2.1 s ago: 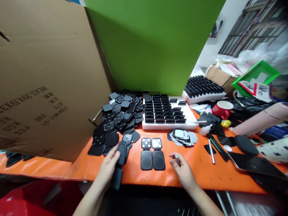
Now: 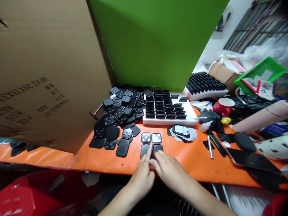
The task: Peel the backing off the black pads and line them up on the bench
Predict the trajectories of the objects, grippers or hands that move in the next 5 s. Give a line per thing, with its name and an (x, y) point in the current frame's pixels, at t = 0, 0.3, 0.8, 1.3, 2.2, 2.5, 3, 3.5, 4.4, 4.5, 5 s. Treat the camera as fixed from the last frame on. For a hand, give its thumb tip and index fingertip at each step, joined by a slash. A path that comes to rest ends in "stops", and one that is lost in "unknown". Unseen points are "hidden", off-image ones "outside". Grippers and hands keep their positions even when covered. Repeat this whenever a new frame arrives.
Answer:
metal rod tool: (153, 164) (154, 164) (157, 167) (162, 173) (172, 185) (176, 186) (173, 185) (178, 199) (166, 150) (165, 150) (171, 148)
black hinged pad: (152, 154) (152, 155) (156, 159) (156, 163) (156, 167) (159, 170) (160, 163) (160, 175) (135, 151) (135, 149) (136, 148)
left hand: (153, 167)/(151, 145) (152, 169)/(152, 146) (157, 171)/(156, 149) (145, 180)/(155, 155) (151, 172)/(161, 163) (151, 175)/(163, 166) (157, 169)/(163, 161) (158, 179)/(164, 171) (137, 138)/(137, 132) (137, 136)/(137, 129) (134, 137)/(136, 132)
right hand: (153, 160)/(155, 164) (155, 164)/(155, 169) (154, 166)/(158, 174) (158, 160)/(158, 170) (161, 163)/(161, 172) (165, 165)/(165, 176) (169, 158)/(164, 168) (165, 171)/(163, 177) (163, 150)/(160, 145) (162, 149)/(160, 144) (167, 145)/(165, 143)

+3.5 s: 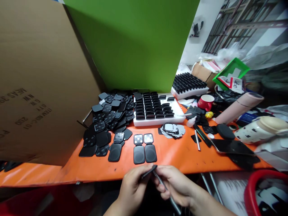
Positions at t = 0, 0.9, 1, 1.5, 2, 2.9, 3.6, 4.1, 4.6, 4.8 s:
metal rod tool: (167, 192) (157, 149) (157, 149) (162, 146) (175, 149) (167, 150) (148, 151) (150, 156) (149, 161) (148, 163)
black hinged pad: (149, 172) (127, 153) (127, 152) stops
black hinged pad: (116, 147) (116, 147) (116, 147) (116, 147) (113, 139) (105, 142) (141, 151) (144, 154) (144, 155) (146, 157)
left hand: (148, 177)/(154, 168) (129, 141)/(129, 135) (129, 139)/(129, 132) (126, 140)/(128, 135) (119, 141)/(108, 131) (112, 141)/(110, 138) (144, 165)/(143, 148) (145, 172)/(146, 152) stops
right hand: (155, 168)/(153, 174) (154, 149)/(152, 145) (154, 148)/(152, 144) (157, 144)/(156, 143) (169, 148)/(167, 146) (164, 151)/(163, 146) (148, 156)/(147, 154) (145, 160)/(149, 163) (150, 161)/(149, 167) (148, 164)/(149, 168)

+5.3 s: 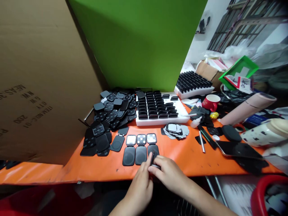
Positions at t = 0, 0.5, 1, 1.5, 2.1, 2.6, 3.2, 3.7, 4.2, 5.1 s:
metal rod tool: (155, 166) (158, 170) (162, 175) (167, 180) (166, 192) (162, 191) (173, 186) (178, 154) (170, 149) (187, 151)
black hinged pad: (152, 161) (149, 166) (151, 166) (145, 166) (148, 182) (142, 172) (149, 167) (168, 157) (161, 152) (161, 147)
left hand: (150, 174)/(150, 154) (149, 181)/(150, 156) (147, 188)/(154, 166) (149, 169)/(151, 158) (146, 187)/(158, 175) (147, 173)/(152, 167) (154, 170)/(157, 163) (161, 160)/(160, 144) (161, 169)/(159, 149) (137, 157)/(133, 143)
right hand: (151, 167)/(154, 171) (154, 155)/(154, 164) (152, 166)/(159, 174) (156, 159)/(153, 169) (155, 172)/(157, 181) (152, 170)/(150, 176) (164, 161)/(163, 171) (172, 152)/(174, 158) (167, 150)/(168, 152) (182, 149)/(181, 154)

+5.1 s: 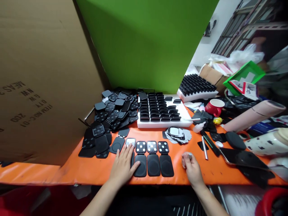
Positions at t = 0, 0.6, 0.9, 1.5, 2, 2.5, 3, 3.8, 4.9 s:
metal rod tool: (189, 158) (185, 157) (186, 157) (169, 158) (167, 162) (165, 166) (164, 168) (162, 173) hidden
black hinged pad: (119, 141) (120, 141) (120, 143) (155, 176) (155, 163) (159, 163) (159, 161) (161, 164) (156, 175)
left hand: (137, 161)/(134, 146) (124, 142)/(119, 133) (120, 144)/(117, 134) (154, 168)/(164, 172) (157, 172)/(157, 155) (156, 178)/(158, 158) (156, 176)/(155, 156) (158, 178)/(158, 159) (159, 181)/(161, 170)
right hand: (185, 155)/(183, 160) (181, 156)/(179, 158) (180, 156)/(179, 159) (162, 159)/(161, 165) (161, 160)/(159, 163) (161, 168)/(161, 169) (159, 168)/(160, 173) (161, 175)/(162, 178) (162, 168)/(159, 179)

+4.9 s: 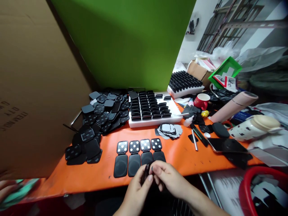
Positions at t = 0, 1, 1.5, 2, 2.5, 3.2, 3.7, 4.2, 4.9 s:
metal rod tool: hidden (162, 183) (165, 189) (158, 188) (170, 198) (185, 160) (179, 152) (188, 151) (187, 151)
black hinged pad: (147, 173) (142, 173) (149, 185) (138, 171) (154, 184) (178, 159) (170, 154) stops
left hand: (152, 178)/(154, 167) (145, 173)/(150, 175) (143, 194)/(156, 174) (143, 167)/(145, 169) (153, 190)/(164, 178) (169, 168)/(168, 151) (174, 182)/(173, 159) (102, 149)/(93, 143) (97, 137)/(79, 134)
right hand: (154, 165)/(151, 176) (157, 164)/(151, 176) (156, 173)/(159, 187) (153, 168)/(147, 179) (160, 172)/(156, 183) (179, 159)/(182, 166) (175, 151)/(176, 154) (182, 148)/(182, 153) (182, 148)/(181, 149)

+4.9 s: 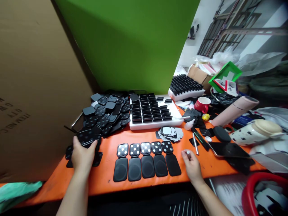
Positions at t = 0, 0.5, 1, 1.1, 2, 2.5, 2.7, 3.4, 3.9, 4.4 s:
metal rod tool: (188, 155) (157, 161) (154, 167) (154, 169) (150, 173) (151, 174) (152, 173) hidden hidden (156, 172)
black hinged pad: (88, 146) (144, 164) (149, 166) (148, 166) (147, 168) (149, 169) (150, 168) (149, 170) (152, 177) (144, 173)
left hand: (98, 139)/(81, 136) (149, 165)/(149, 155) (149, 178)/(146, 156) (150, 178)/(146, 156) (148, 178)/(145, 156) (151, 178)/(147, 157) (150, 179)/(147, 157) (147, 185)/(148, 160) (147, 195)/(152, 168) (146, 173)/(150, 166)
right hand: (183, 152)/(183, 153) (157, 161)/(153, 158) (150, 174)/(150, 170) (149, 172)/(152, 174) (150, 174)/(153, 179) (151, 175)/(154, 180) (152, 174)/(154, 179) (153, 163)/(153, 174) (154, 173)/(156, 182) (155, 162)/(150, 174)

